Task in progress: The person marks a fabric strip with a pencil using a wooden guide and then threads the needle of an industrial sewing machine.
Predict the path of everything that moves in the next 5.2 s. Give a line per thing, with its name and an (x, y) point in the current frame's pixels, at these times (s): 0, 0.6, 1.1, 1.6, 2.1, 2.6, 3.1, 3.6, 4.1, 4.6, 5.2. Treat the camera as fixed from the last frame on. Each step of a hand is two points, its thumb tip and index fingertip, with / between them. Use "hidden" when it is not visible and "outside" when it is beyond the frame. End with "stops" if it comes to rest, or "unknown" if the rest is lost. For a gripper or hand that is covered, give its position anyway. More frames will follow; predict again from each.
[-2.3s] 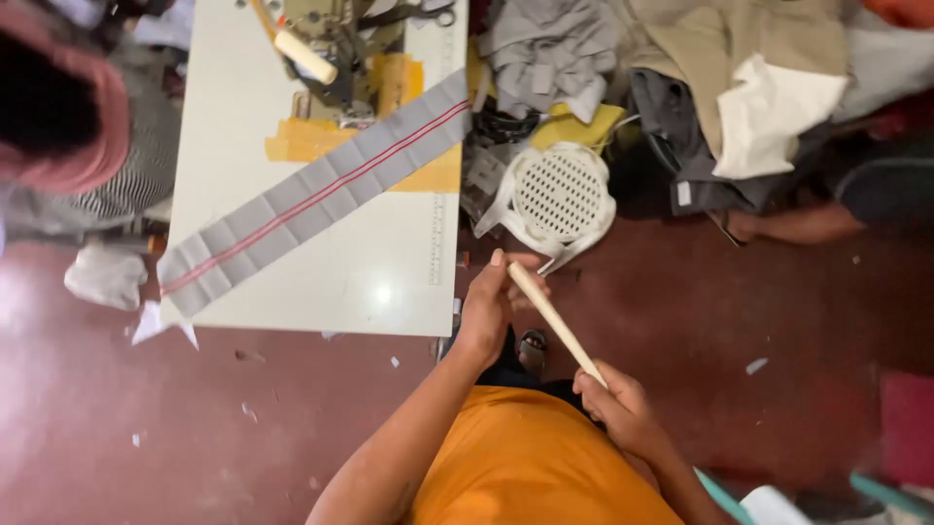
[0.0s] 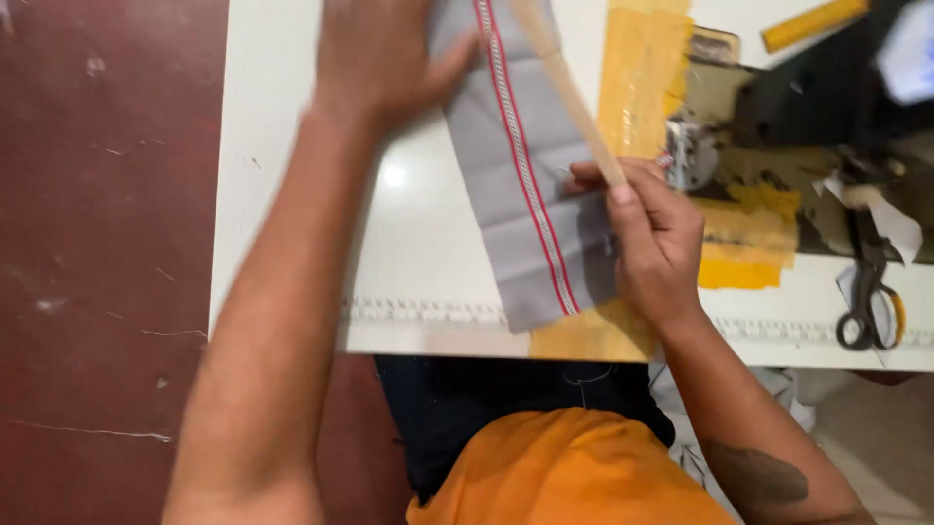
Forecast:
gray fabric strip with red trim: (508, 109) (753, 290) (925, 215) (918, 169) (804, 220) (792, 223) (779, 216) (738, 199) (693, 189) (721, 219) (851, 251)
flat wooden guide stick: (574, 102) (583, 242) (609, 262) (600, 258) (589, 257) (584, 243) (582, 248) (579, 249) (572, 248) (575, 249) (612, 324)
yellow pencil: hidden outside outside (887, 211) (838, 244) (669, 296) (645, 191) (612, 154) (592, 181) (615, 311) (662, 327)
right hand: (622, 189)/(584, 178) (599, 331)/(603, 298) (895, 209)/(890, 196) (889, 168)/(900, 149) (839, 270)/(831, 247) (661, 304)/(644, 295) (637, 195)/(626, 189) (618, 166)/(603, 146) (600, 194)/(577, 158) (627, 352)/(608, 303) (665, 339)/(651, 319)

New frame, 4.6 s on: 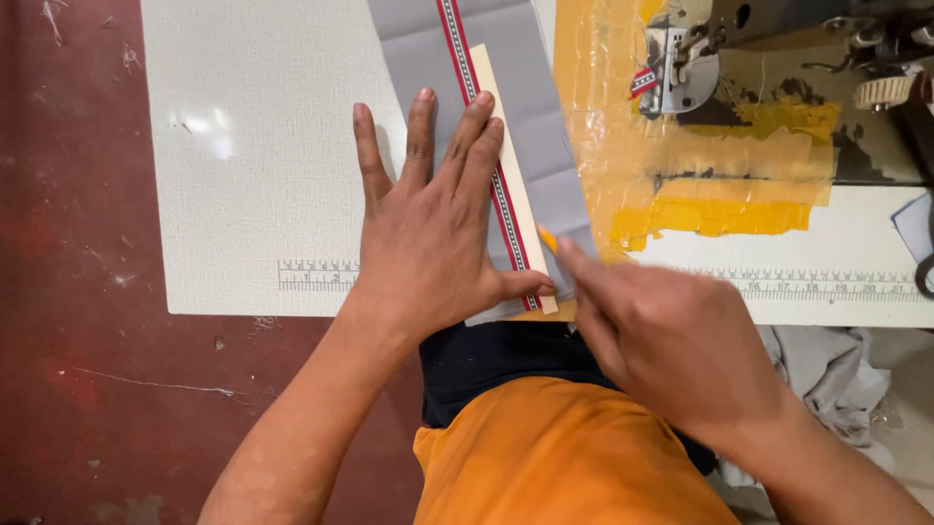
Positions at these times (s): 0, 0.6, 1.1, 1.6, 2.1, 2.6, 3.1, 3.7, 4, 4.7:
gray fabric strip with red trim: (467, 80) (496, 100) (496, 101) (498, 103) (494, 95) (487, 85) (486, 68) (486, 77) (485, 76) (480, 89)
flat wooden guide stick: (514, 179) (556, 264) (512, 93) (512, 73) (510, 74) (501, 66) (542, 219) (505, 73) (499, 54) (491, 55)
yellow pencil: (555, 248) (601, 263) (603, 262) (599, 257) (574, 210) outside (608, 245) (597, 241) (597, 238) (551, 147)
left hand: (556, 286)/(497, 115) (584, 312)/(540, 202) (548, 152)/(485, 38) (539, 135)/outside (540, 155)/outside (536, 159)/outside (572, 290)/(517, 130) (545, 133)/outside (535, 118)/outside (527, 143)/outside
right hand: (580, 296)/(556, 240) (614, 278)/(601, 255) (612, 275)/(603, 253) (613, 271)/(607, 247) (580, 227)/(569, 190) (520, 10)/(538, 26) (621, 271)/(614, 240) (609, 264)/(606, 239) (609, 262)/(605, 237) (557, 160)/(548, 130)

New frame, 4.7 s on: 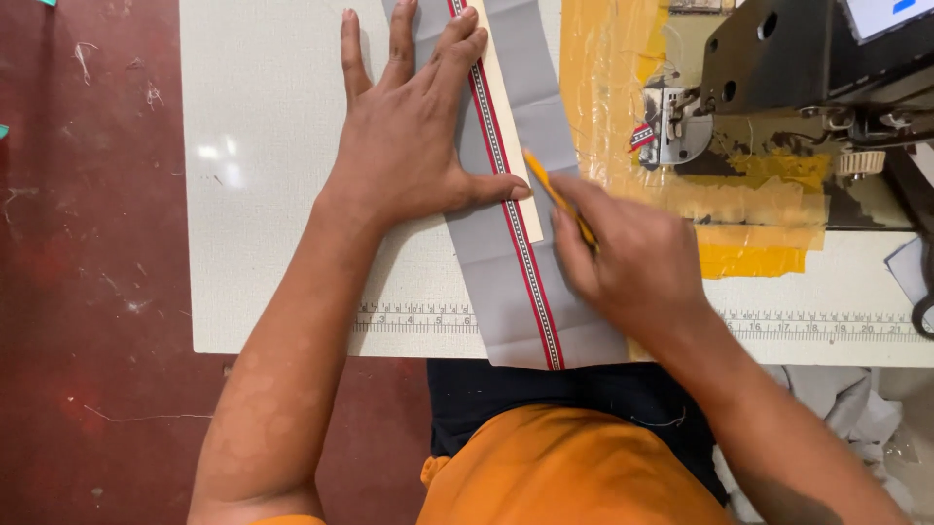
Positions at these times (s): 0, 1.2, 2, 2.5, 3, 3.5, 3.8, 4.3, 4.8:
gray fabric strip with red trim: (493, 146) (502, 182) (499, 178) (504, 185) (502, 181) (500, 183) (500, 181) (502, 182) (523, 240)
flat wooden guide stick: (504, 117) (512, 154) (475, 61) (475, 62) (476, 64) (472, 60) (474, 58) (473, 55) (504, 142)
yellow pencil: (560, 200) (596, 267) (597, 265) (590, 208) (551, 147) outside (506, 36) (552, 143) (589, 137)
left hand: (537, 195)/(477, 28) (555, 211)/(483, 70) (503, 97)/outside (506, 114)/outside (506, 116)/outside (502, 116)/outside (501, 112)/outside (505, 118)/outside (547, 210)/(464, 59)
right hand: (565, 209)/(556, 183) (619, 295)/(610, 266) (617, 294)/(613, 266) (600, 226)/(593, 194) (563, 162)/(551, 132) outside unknown

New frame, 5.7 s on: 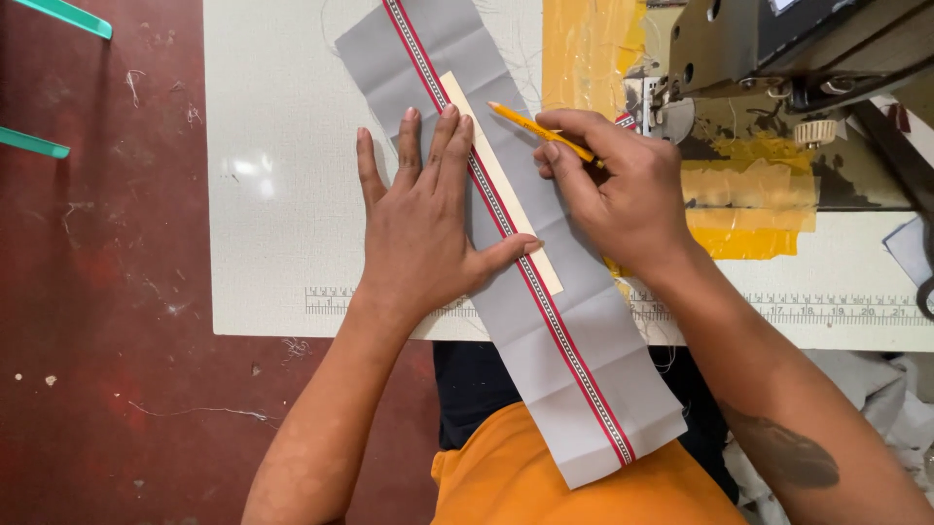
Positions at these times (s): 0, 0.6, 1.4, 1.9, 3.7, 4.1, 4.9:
gray fabric strip with red trim: (504, 226) (511, 242) (504, 238) (516, 220) (439, 225) (446, 234) (467, 236)
flat wooden guide stick: (502, 182) (500, 183) (497, 183) (497, 149) hidden (474, 326) (512, 204)
yellow pencil: (546, 134) (523, 147) (547, 234) (547, 201) hidden (554, 395) (581, 289)
left hand: (545, 244)/(463, 117) (542, 253)/(466, 120) (540, 253)/(465, 118) (508, 183)/(465, 94) (511, 267)/(460, 188) (341, 115)/(299, 124) (465, 232)/(438, 158)
right hand: (556, 143)/(540, 119) (531, 159)/(514, 137) (576, 259)/(556, 239) (548, 230)/(572, 212) unknown

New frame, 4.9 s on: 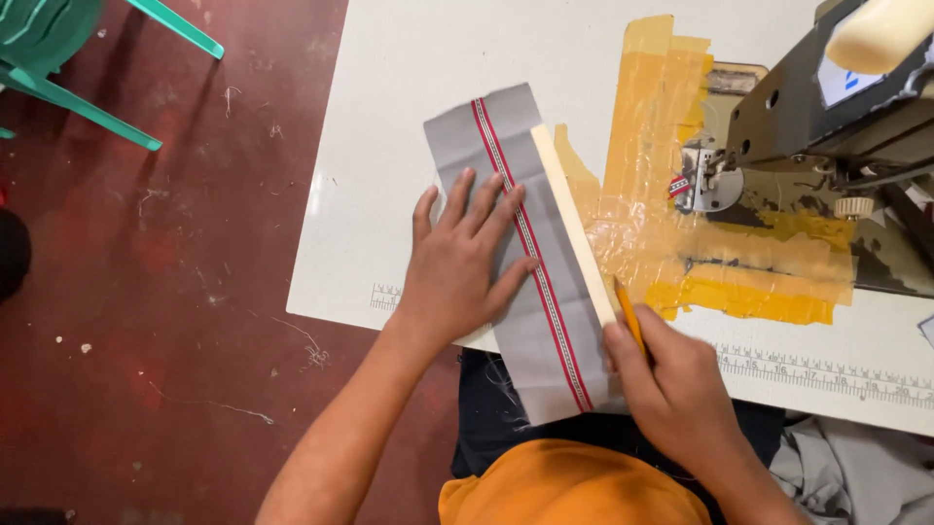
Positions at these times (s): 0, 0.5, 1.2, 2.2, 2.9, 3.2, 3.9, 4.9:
flat wooden guide stick: (576, 233) (535, 233) (521, 180) (539, 220) stops
yellow pencil: (630, 318) (580, 311) (582, 317) (534, 141) (547, 148) (573, 209) (610, 344) (573, 238)
left hand: (530, 252)/(518, 185) (561, 260)/(529, 182) (557, 226)/(508, 131) (562, 258)/(530, 166) (570, 274)/(525, 167) (569, 275)/(526, 167) (573, 281)/(527, 165) (572, 288)/(520, 168)
right hand: (613, 330)/(625, 362) (582, 324)/(575, 283) (587, 324)/(575, 282) (541, 154)/(520, 125) (551, 160)/(536, 134) (572, 227)/(552, 198) (622, 337)/(588, 296) (595, 263)/(583, 242)

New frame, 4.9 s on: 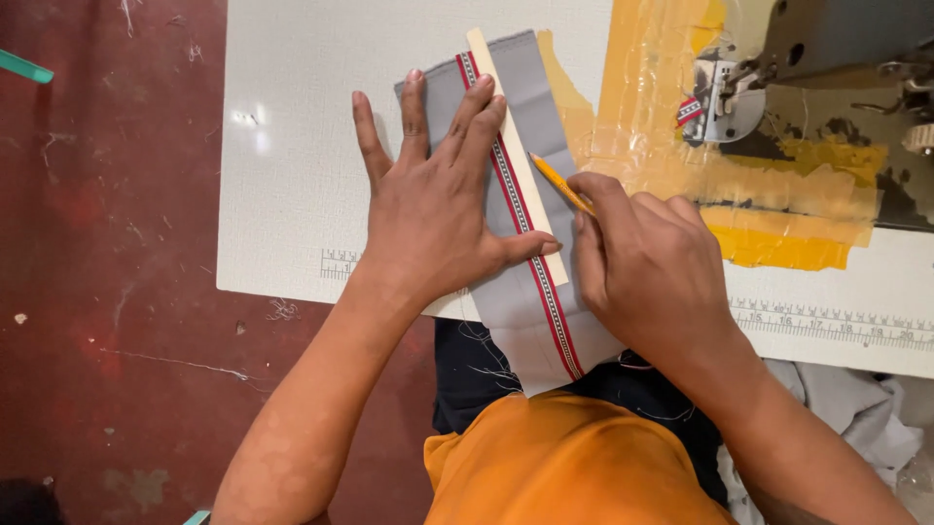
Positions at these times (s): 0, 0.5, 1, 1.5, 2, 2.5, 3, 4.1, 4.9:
gray fabric strip with red trim: (520, 216) (518, 211) (519, 214) (518, 215) (519, 170) (517, 157) (509, 146) (505, 144) (521, 144)
flat wooden guide stick: (518, 157) (516, 155) (517, 155) (516, 157) (533, 151) (535, 159) (528, 142) (523, 141) (508, 42)
yellow pencil: (563, 187) (523, 112) (543, 139) (593, 294) (593, 229) (598, 252) (585, 259) (533, 88) (585, 227)
left hand: (562, 246)/(496, 96) (555, 244)/(496, 91) (558, 245)/(495, 92) (564, 258)/(493, 95) (567, 239)/(512, 80) (566, 224)/(516, 101) (562, 212)/(509, 80) (562, 231)/(503, 77) (553, 135)/outside
right hand: (590, 217)/(576, 191) (546, 154)/(533, 121) (555, 169)/(541, 137) (631, 334)/(599, 287) (621, 249)/(606, 224) (628, 264)/(611, 239) (614, 274)/(592, 246) (556, 124)/(550, 102) (611, 248)/(599, 214)

